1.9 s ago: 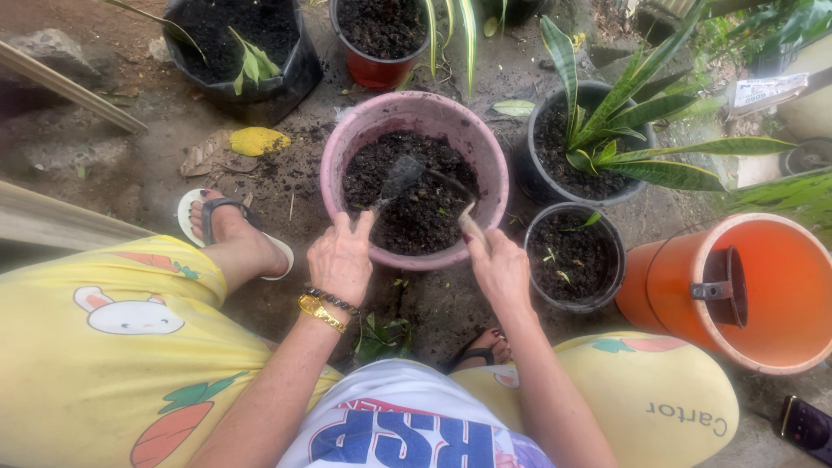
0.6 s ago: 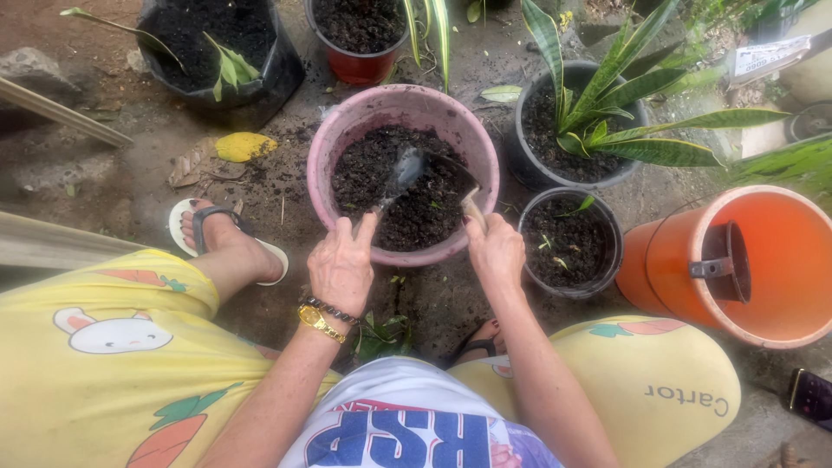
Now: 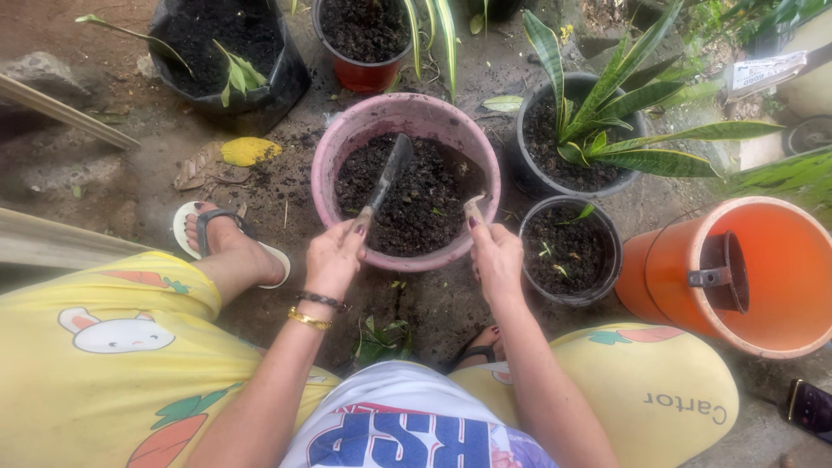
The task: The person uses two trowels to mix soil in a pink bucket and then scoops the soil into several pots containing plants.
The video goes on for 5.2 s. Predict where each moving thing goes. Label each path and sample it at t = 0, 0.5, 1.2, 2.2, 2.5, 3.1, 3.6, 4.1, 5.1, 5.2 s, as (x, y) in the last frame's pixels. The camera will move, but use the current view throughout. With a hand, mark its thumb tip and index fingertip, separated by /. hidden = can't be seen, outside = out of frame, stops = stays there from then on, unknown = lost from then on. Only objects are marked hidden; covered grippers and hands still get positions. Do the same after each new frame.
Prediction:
narrow dark trowel with wooden handle: (383, 186) (383, 185) (367, 192) (411, 223) (405, 219) (386, 191) (382, 193) (368, 177) (367, 219) (372, 230)
wide rusty trowel with wooden handle: (473, 192) (438, 200) (465, 193) (449, 194) (454, 189) (473, 191) (479, 186) (458, 191) (463, 213) (461, 222)
left hand: (361, 227)/(363, 221) (359, 223)/(374, 229) (357, 228)/(347, 207) (386, 258)/(386, 228) (384, 254)/(384, 227) (356, 245)/(366, 216) (363, 234)/(355, 217) (352, 219)/(355, 219) (350, 244)/(361, 230) (355, 250)/(364, 241)
right hand: (476, 222)/(468, 238) (444, 231)/(447, 248) (475, 231)/(485, 228) (467, 238)/(479, 223) (472, 233)/(483, 224) (478, 217)/(483, 227) (480, 213)/(476, 225) (457, 215)/(456, 232) (485, 237)/(482, 227) (478, 244)/(482, 237)

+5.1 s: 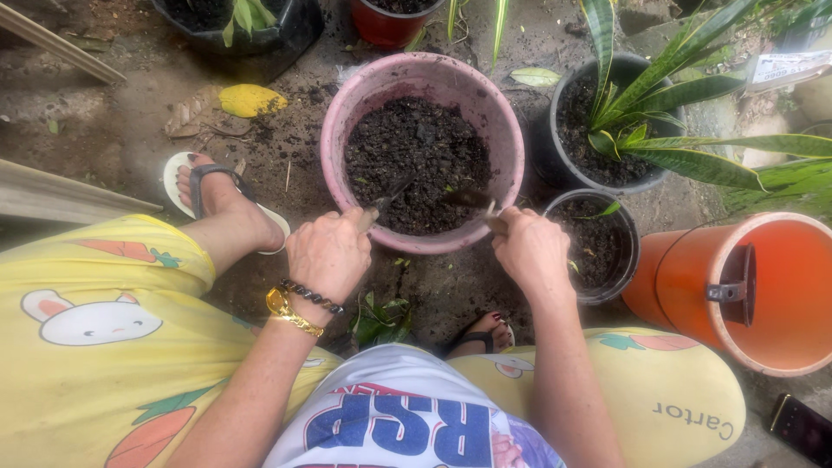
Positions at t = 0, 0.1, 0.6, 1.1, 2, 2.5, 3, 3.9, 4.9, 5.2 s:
narrow dark trowel with wooden handle: (380, 205) (384, 218) (392, 221) (395, 195) (375, 200) (419, 236) (405, 192) (373, 174) (362, 208) (389, 172)
wide rusty trowel with wooden handle: (481, 205) (477, 214) (472, 200) (497, 201) (492, 199) (508, 192) (518, 189) (484, 169) (418, 210) (451, 163)
left hand: (360, 232)/(371, 217) (364, 238)/(374, 229) (379, 238)/(385, 225) (376, 230)/(380, 209) (366, 202)/(361, 210) (392, 244)/(407, 238) (387, 213)/(385, 217) (342, 194)/(347, 182) (355, 242)/(359, 233) (361, 204)/(359, 198)
right hand: (502, 234)/(500, 222) (493, 240)/(498, 232) (481, 235)/(489, 220) (502, 225)/(512, 216) (503, 218)/(503, 211) (513, 210)/(515, 202) (521, 204)/(531, 207) (494, 189)/(506, 196) (447, 222)/(443, 220) (463, 205)/(465, 185)

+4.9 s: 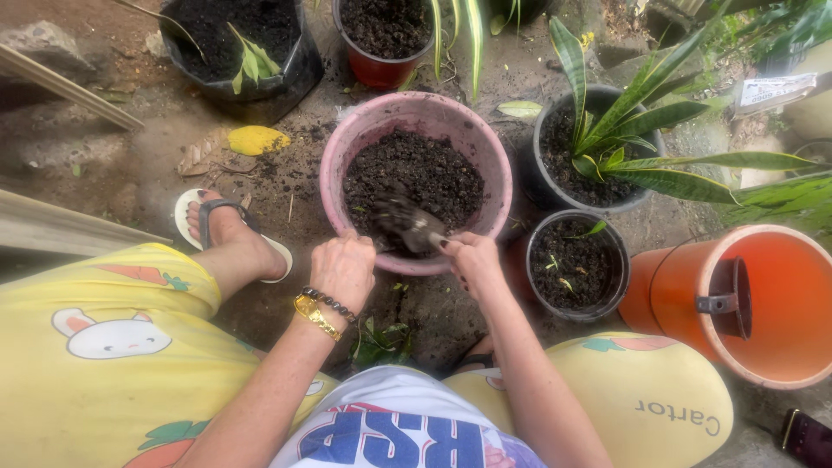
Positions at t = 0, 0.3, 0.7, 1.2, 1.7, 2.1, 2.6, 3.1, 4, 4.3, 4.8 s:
narrow dark trowel with wooden handle: (365, 230) (390, 196) (349, 183) (351, 193) (401, 235) (355, 175) (352, 186) (355, 196) (334, 164) (335, 161) (340, 160)
wide rusty trowel with wooden handle: (419, 231) (447, 187) (484, 207) (475, 207) (475, 213) (459, 222) (439, 198) (439, 196) (399, 230) (387, 239) (379, 203)
left hand: (359, 261)/(362, 254) (364, 226)/(362, 220) (333, 204)/(324, 202) (350, 200)/(345, 210) (386, 253)/(391, 241) (336, 200)/(334, 191) (341, 209)/(347, 195) (354, 222)/(352, 208) (328, 186)/(319, 175) (330, 186)/(320, 181) (327, 188)/(318, 182)
right hand: (445, 242)/(443, 241) (460, 225)/(461, 207) (489, 236)/(492, 220) (482, 228)/(487, 216) (479, 233)/(493, 227) (464, 235)/(480, 246) (463, 231)/(461, 225) (452, 218)/(455, 211) (444, 245)/(434, 231) (425, 243)/(414, 230) (396, 221)/(402, 211)

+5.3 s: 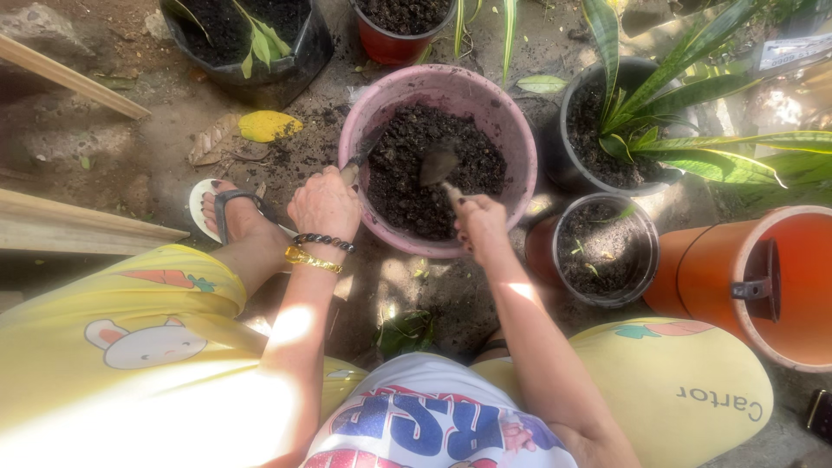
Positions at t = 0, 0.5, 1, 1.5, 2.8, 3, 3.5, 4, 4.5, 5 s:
narrow dark trowel with wooden handle: (359, 157) (391, 209) (406, 245) (401, 188) (394, 172) (394, 169) (395, 175) (383, 191) (374, 190) (375, 174)
wide rusty trowel with wooden handle: (443, 175) (454, 205) (466, 242) (480, 204) (472, 160) (458, 195) (471, 195) (483, 192) (458, 192) (515, 177)
left hand: (347, 187)/(337, 181) (385, 231)/(377, 230) (400, 269)/(393, 263) (386, 221)/(389, 204) (382, 203)/(378, 188) (382, 202)/(376, 187) (385, 197)/(377, 191) (365, 213)/(356, 210) (367, 214)/(358, 206) (371, 197)/(355, 194)
right hand: (455, 194)/(454, 204) (469, 218)/(476, 219) (480, 250)/(485, 252) (504, 222)/(503, 229) (489, 195)/(489, 197) (476, 211)/(479, 212) (497, 223)/(501, 213) (490, 234)/(495, 215) (461, 218)/(466, 212) (507, 210)/(522, 198)

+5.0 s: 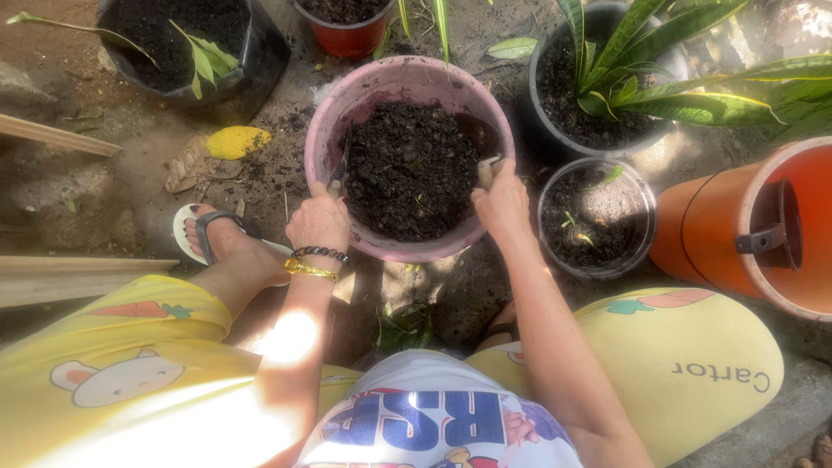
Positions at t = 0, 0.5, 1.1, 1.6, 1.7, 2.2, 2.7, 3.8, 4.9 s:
narrow dark trowel with wooden handle: (339, 174) (346, 186) (363, 191) (339, 202) (334, 199) (335, 193) (336, 196) (357, 153) (327, 195)
wide rusty trowel with wooden handle: (484, 153) (464, 183) (431, 179) (439, 176) (443, 162) (442, 191) (465, 174) (458, 157) (441, 181)
left hand: (338, 199)/(323, 197) (341, 203)/(333, 206) (357, 200)/(350, 213) (336, 212)/(323, 217) (332, 210)/(320, 216) (331, 203)/(320, 215) (333, 207)/(323, 214) (344, 175)/(343, 169) (320, 210)/(311, 219)
right hand: (481, 189)/(495, 173) (461, 198)/(467, 198) (432, 197)/(437, 189) (452, 216)/(449, 194) (461, 210)/(460, 188) (456, 227)/(457, 213) (462, 219)/(476, 205) (453, 167)/(455, 171) (458, 214)/(455, 215)

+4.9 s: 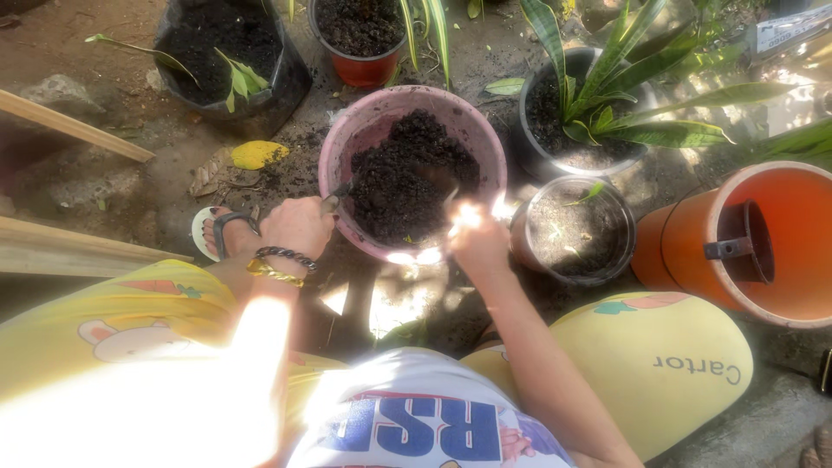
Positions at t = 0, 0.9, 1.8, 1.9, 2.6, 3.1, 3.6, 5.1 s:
narrow dark trowel with wooden handle: (339, 195) (363, 191) (336, 199) (351, 196) (379, 197) stops
wide rusty trowel with wooden handle: (445, 190) (475, 184) (427, 186) (422, 208) (451, 208) (457, 206) stops
left hand: (332, 208)/(323, 217) (360, 205)/(346, 217) (328, 211)/(316, 223) (342, 207)/(325, 215) (365, 220)/(351, 212) (356, 224)/(345, 208) (357, 213)/(340, 213) (355, 221)/(341, 214)
right hand: (459, 221)/(456, 222) (469, 223)/(478, 221) (424, 232)/(431, 208) (419, 232)/(424, 226) (444, 246)/(451, 236) (452, 243)/(460, 231) (448, 247)/(459, 229) (452, 229)/(458, 221)

